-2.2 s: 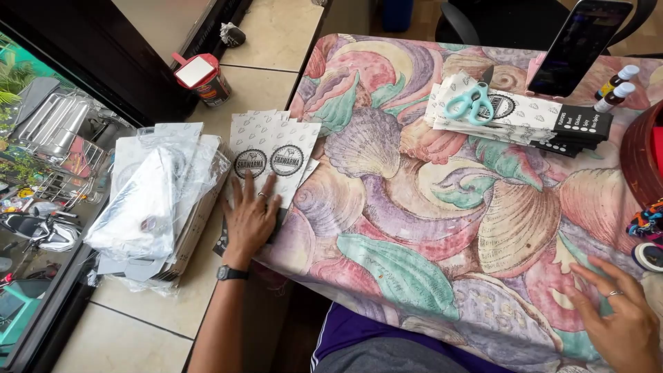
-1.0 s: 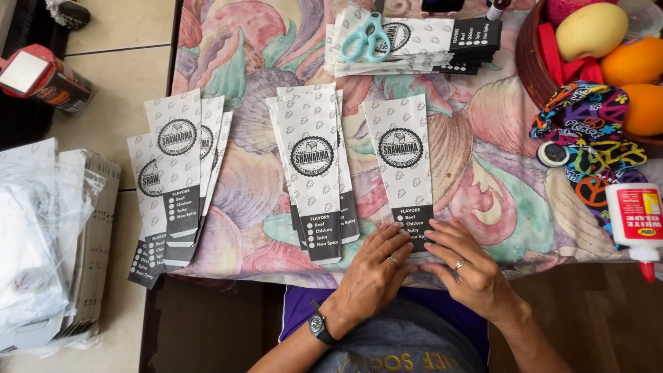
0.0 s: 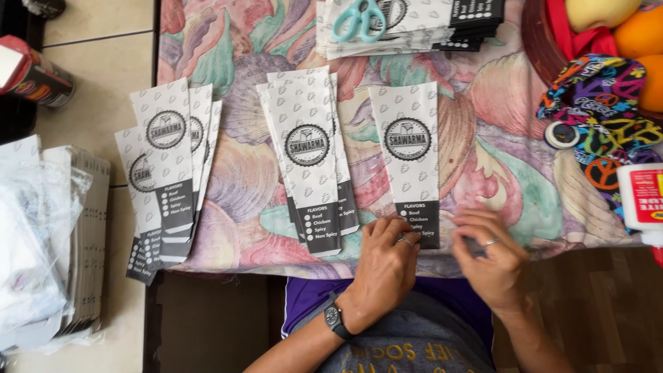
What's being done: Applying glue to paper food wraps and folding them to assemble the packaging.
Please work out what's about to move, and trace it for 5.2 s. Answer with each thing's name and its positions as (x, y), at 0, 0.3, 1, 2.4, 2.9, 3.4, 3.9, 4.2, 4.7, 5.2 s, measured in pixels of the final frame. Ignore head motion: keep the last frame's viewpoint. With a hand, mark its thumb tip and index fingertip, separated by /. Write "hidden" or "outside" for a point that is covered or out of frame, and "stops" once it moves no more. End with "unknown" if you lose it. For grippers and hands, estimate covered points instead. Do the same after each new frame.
shawarma paper wrap: (410, 161) (412, 156) (410, 156) (448, 156) (504, 153) stops
shawarma paper wrap: hidden hidden hidden hidden (406, 162) (405, 159) (407, 162) (408, 163) (408, 162) (461, 155)
shawarma paper wrap: (310, 161) (310, 161) (310, 161) (311, 162) (378, 165) (338, 159) stops
left hand: (417, 244)/(419, 237) (412, 245)/(421, 238) (412, 250)/(418, 236) (362, 233)/(372, 203) (373, 223)/(385, 200) (400, 253)/(411, 237) (413, 254)/(409, 244) (409, 244)/(411, 238) (401, 242)/(412, 228) (452, 242)/(464, 222)
right hand: (456, 229)/(454, 232) (550, 216)/(542, 200) (431, 238)/(429, 232) (452, 242)/(450, 224) (413, 251)/(406, 235) (416, 255)/(413, 236) (423, 252)/(424, 249) (422, 246)/(428, 243) (461, 240)/(445, 234) (509, 231)/(510, 219)

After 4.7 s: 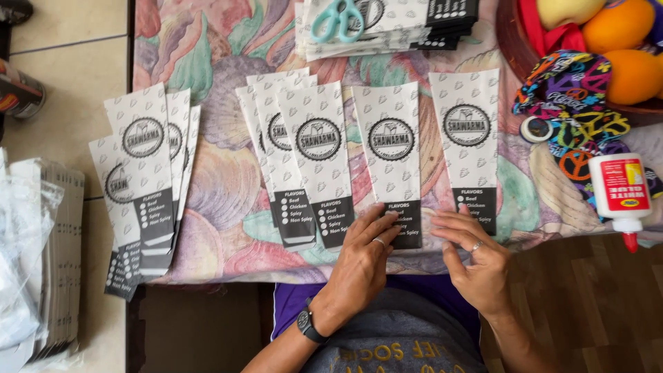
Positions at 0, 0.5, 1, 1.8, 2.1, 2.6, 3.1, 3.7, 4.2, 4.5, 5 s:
shawarma paper wrap: (393, 162) (443, 153) (454, 153) stops
shawarma paper wrap: (322, 160) (322, 160) (322, 160) (322, 161) (375, 164) (379, 162) (380, 162) (407, 161) stops
shawarma paper wrap: (282, 155) (282, 155) (282, 155) (282, 155) (282, 155) (282, 155) (282, 155) (282, 155) (282, 155) (314, 158) (361, 158)
left hand: (389, 241)/(399, 227) (439, 239)/(450, 219) (454, 240)/(464, 219) (329, 228)/(363, 192) (372, 230)/(395, 195) (392, 258)/(390, 246) (383, 241)/(391, 236) (409, 240)/(427, 227) (367, 238)/(392, 216) (320, 243)/(356, 199) (386, 251)/(377, 229)
right hand: (447, 237)/(431, 232) (493, 226)/(493, 213) (504, 231)/(507, 218) (507, 231)/(511, 219) (427, 252)/(429, 238) (396, 257)/(398, 246) (410, 240)/(403, 242) (456, 238)/(459, 223) (464, 238)/(462, 224) (426, 243)/(423, 230) (412, 245)/(411, 229)

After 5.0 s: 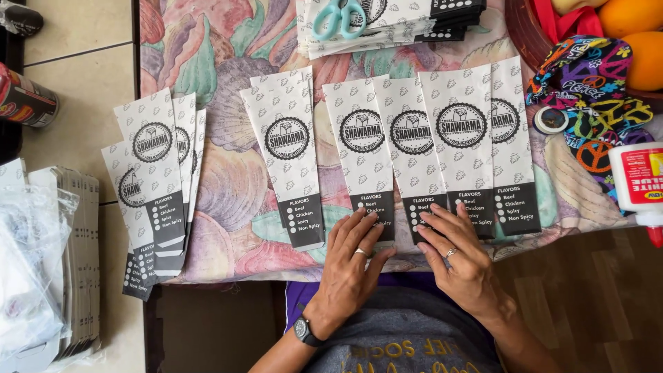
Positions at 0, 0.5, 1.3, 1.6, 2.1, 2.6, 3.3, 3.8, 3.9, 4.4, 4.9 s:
shawarma paper wrap: (290, 160) (290, 160) (290, 160) (289, 161) (337, 167) (335, 168) stops
shawarma paper wrap: hidden hidden hidden hidden (288, 153) (288, 153) (288, 153) (288, 153) (288, 153) (288, 153) (297, 173)
left hand: (393, 249)/(383, 227) (393, 257)/(391, 238) (373, 241)/(382, 237) (310, 240)/(323, 209) (361, 239)/(369, 217) (355, 261)/(351, 250) (347, 254)/(346, 254) (345, 249)/(341, 251) (344, 249)/(341, 248) (323, 247)/(329, 242) (293, 251)/(294, 232)
right hand: (419, 243)/(418, 227) (408, 252)/(406, 237) (400, 242)/(398, 240) (402, 244)/(393, 237) (400, 246)/(391, 235) (361, 260)/(362, 248) (362, 251)/(362, 250) (361, 247)/(365, 250) (362, 248)/(366, 249) (365, 248)/(362, 248) (362, 247)/(354, 245)

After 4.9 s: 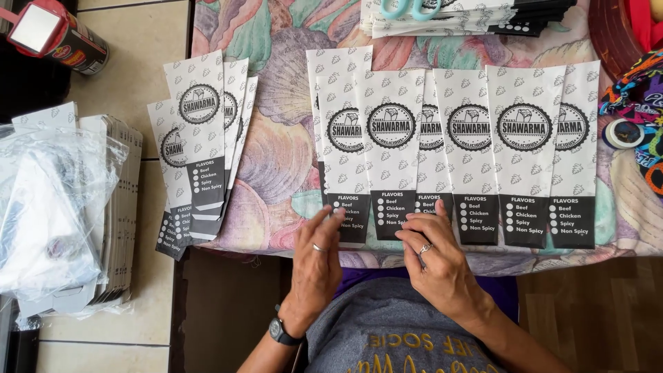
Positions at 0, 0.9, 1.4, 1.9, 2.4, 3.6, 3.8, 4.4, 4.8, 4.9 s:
shawarma paper wrap: (346, 153) (354, 155) (355, 154) (357, 153) (356, 154) (369, 155) stops
shawarma paper wrap: (315, 119) (315, 119) (315, 119) (315, 119) (315, 119) (318, 150) (319, 152) stops
left hand: (333, 232)/(339, 212) (295, 219)/(298, 202) (352, 236)/(354, 219) (353, 251)/(353, 240) (350, 235)/(349, 234) (322, 240)/(322, 226) (324, 248)/(322, 230) (319, 232)/(322, 229) (322, 236)/(318, 225) (301, 228)/(306, 223)
right hand: (404, 238)/(398, 234) (361, 250)/(359, 230) (379, 250)/(385, 230) (363, 249)/(367, 243) (365, 240)/(369, 238) (352, 234)/(347, 226) (330, 243)/(333, 232) (337, 237)/(337, 235) stops

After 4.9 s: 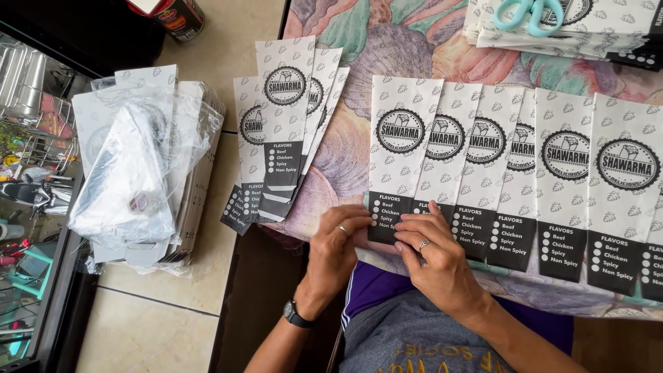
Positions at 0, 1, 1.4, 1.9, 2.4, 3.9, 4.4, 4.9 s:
shawarma paper wrap: (398, 155) (362, 153) stops
shawarma paper wrap: (284, 117) (354, 144) (341, 141) (316, 142) stops
shawarma paper wrap: hidden (391, 102) (373, 148) (358, 150) (360, 152) hidden hidden hidden
left hand: (362, 224)/(370, 221) (344, 215)/(352, 192) (336, 210)/(340, 184) (305, 210)/(316, 191) (338, 239)/(340, 232) (303, 226)/(306, 214) (297, 216)/(302, 209) (276, 214)/(284, 202)
right hand: (395, 242)/(394, 236) (395, 245)/(389, 229) (388, 247)/(381, 231) (354, 249)/(348, 232) (348, 241)/(355, 239) (311, 227)/(318, 223) (318, 222)/(322, 222) (317, 223)/(318, 222)

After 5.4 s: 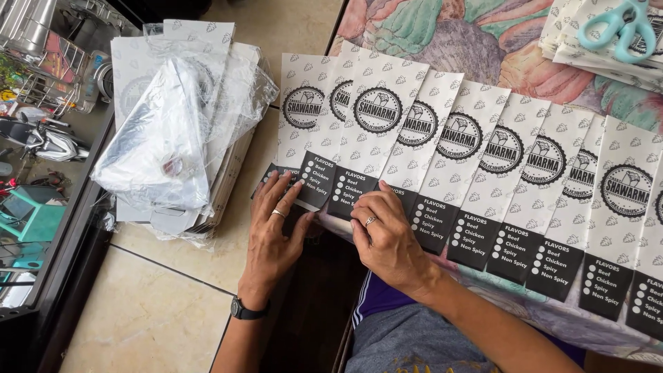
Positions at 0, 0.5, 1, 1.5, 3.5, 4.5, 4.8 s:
shawarma paper wrap: (331, 130) (333, 128) (330, 126) (329, 129) (459, 128) stops
shawarma paper wrap: (296, 130) (305, 131) (298, 130) (292, 134) (324, 179) hidden hidden
left hand: (314, 212)/(302, 183) (296, 210)/(316, 191) (297, 207)/(302, 187) (291, 204)/(295, 188) (381, 243)/(391, 239) outside outside
right hand: (350, 218)/(353, 217) (349, 219)/(352, 216) (353, 217)/(352, 212) (306, 212)/(313, 206) outside outside outside

